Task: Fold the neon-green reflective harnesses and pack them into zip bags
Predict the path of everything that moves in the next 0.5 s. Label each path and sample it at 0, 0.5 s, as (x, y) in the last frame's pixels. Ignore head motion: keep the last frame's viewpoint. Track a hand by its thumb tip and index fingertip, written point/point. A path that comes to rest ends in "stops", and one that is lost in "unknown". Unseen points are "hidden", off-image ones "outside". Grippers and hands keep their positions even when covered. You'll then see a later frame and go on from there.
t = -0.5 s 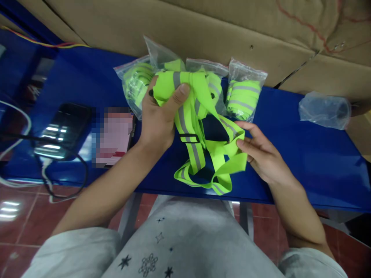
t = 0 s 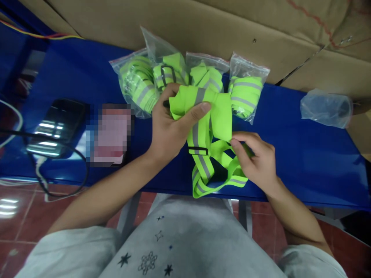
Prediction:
neon-green reflective harness: (209, 135) (211, 150)
left hand: (209, 103)/(192, 102) (223, 120)/(204, 117)
right hand: (231, 147)/(228, 141) (221, 154)/(221, 146)

